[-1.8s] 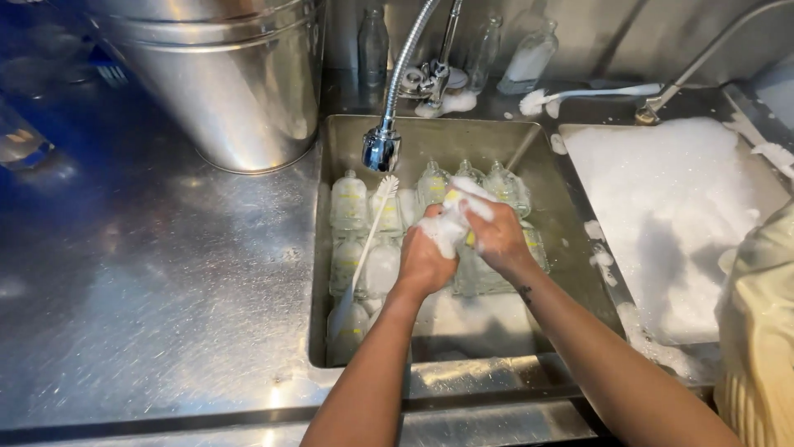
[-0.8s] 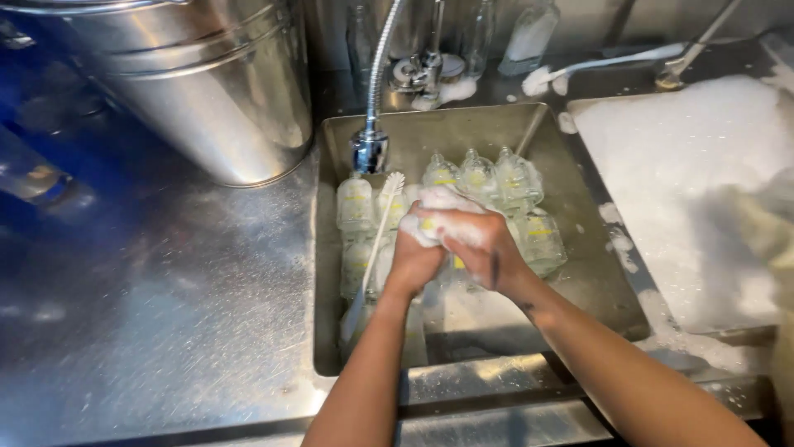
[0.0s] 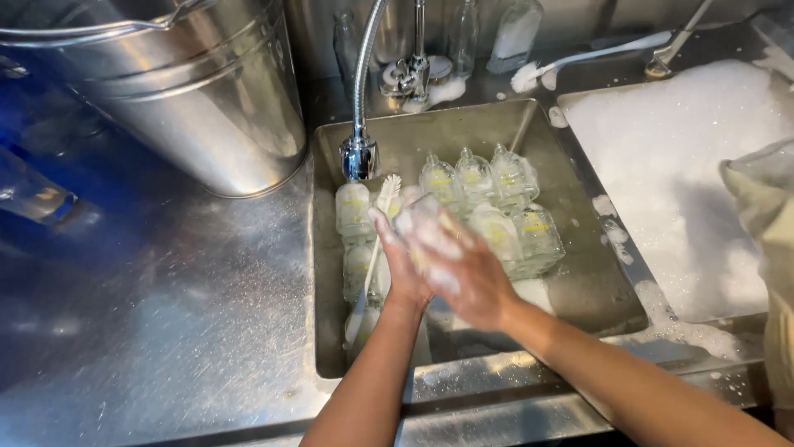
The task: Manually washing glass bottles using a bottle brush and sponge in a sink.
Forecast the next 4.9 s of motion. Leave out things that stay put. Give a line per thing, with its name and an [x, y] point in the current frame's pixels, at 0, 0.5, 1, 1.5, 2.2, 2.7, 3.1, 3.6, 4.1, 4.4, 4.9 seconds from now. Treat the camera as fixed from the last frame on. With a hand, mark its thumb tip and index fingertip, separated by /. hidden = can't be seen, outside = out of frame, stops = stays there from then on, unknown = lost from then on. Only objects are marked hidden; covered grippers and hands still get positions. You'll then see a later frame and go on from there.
clear glass bottle with yellow print: [418, 232] [424, 232] [411, 230] [427, 243] [414, 228] [450, 245] [422, 234] [441, 244] [460, 247] [458, 233] [456, 233]
yellow and green sponge: [434, 248] [447, 194] [450, 246] [426, 204] [430, 245] [459, 176] [431, 214] [425, 184] [456, 187] [455, 198] [460, 219]
left hand: [367, 203]/[432, 189] [423, 210]/[412, 201] [397, 199]/[407, 209] [416, 206]/[461, 210] [417, 203]/[415, 209] [445, 205]/[442, 210] [380, 199]/[432, 182] [390, 203]/[449, 182] [492, 262]/[452, 198] [481, 264]/[421, 183] [476, 259]/[424, 182]
right hand: [428, 261]/[415, 226] [437, 220]/[444, 172] [461, 238]/[456, 196] [420, 223]/[413, 180] [428, 261]/[416, 213] [459, 198]/[454, 181] [422, 221]/[415, 180] [416, 218]/[404, 174] [457, 203]/[439, 193] [461, 231]/[448, 208] [463, 237]/[442, 211]

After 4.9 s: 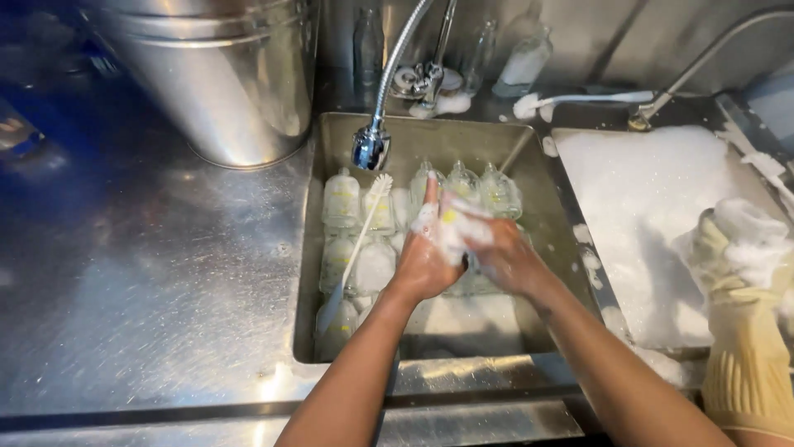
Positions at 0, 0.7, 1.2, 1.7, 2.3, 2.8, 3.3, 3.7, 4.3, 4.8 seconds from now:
clear glass bottle with yellow print: [449, 236] [415, 237] [417, 239] [422, 247] [422, 235] [421, 226] [339, 196] stops
yellow and green sponge: [458, 222] [446, 252] [441, 274] [453, 303] [459, 268] [480, 238] [440, 261] [435, 288] [408, 292] [345, 266]
white bottle brush: [355, 250] [355, 250] [355, 250] [355, 250] [355, 250] [355, 250] [355, 250] [385, 233] [476, 239] [429, 225]
left hand: [466, 263]/[428, 181] [418, 221]/[381, 202] [419, 220]/[395, 185] [424, 223]/[405, 185] [423, 219]/[388, 188] [412, 215]/[405, 229] [342, 191]/[338, 210] [360, 258]/[353, 259] [394, 264]/[383, 264] [402, 265]/[396, 266]
right hand: [459, 239]/[441, 212] [430, 270]/[449, 239] [426, 279]/[433, 261] [432, 293]/[427, 279] [446, 266]/[448, 256] [470, 240]/[471, 226] [431, 282]/[435, 256] [432, 308]/[436, 299] [424, 290]/[417, 277] [446, 243]/[440, 224]

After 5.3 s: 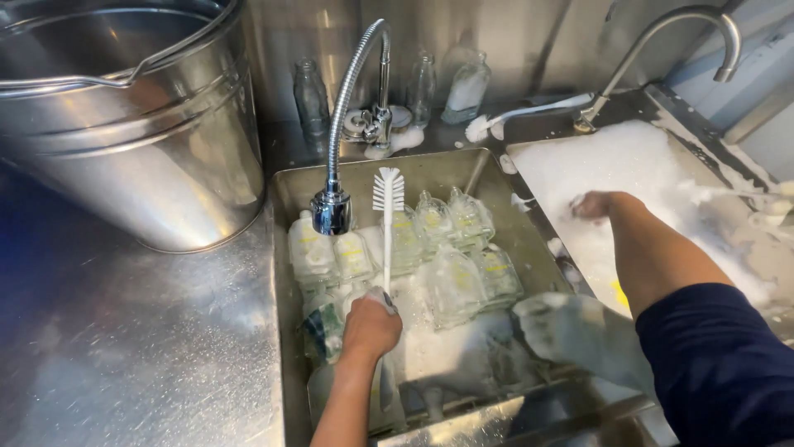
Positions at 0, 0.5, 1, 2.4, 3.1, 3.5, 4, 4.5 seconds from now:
white bottle brush: [387, 281] [385, 253] [382, 258] [385, 263] [397, 285] [374, 280] [308, 287] [283, 280]
clear glass bottle with thick suds: hidden hidden hidden hidden [627, 164] [452, 224] [363, 265] [356, 254]
left hand: [386, 313]/[387, 321] [391, 309]/[390, 317] [394, 309]/[390, 316] [401, 304]/[395, 311] [421, 299]/[415, 300] [424, 289]/[407, 279] [388, 291]/[364, 284] [366, 289]/[349, 282]
right hand: [570, 214]/[579, 213] [576, 271]/[578, 268] [550, 280]/[546, 272] [667, 239]/[619, 234] [631, 152]/[610, 160] [455, 204]/[456, 199] [368, 177]/[373, 154] [354, 213]/[347, 215]

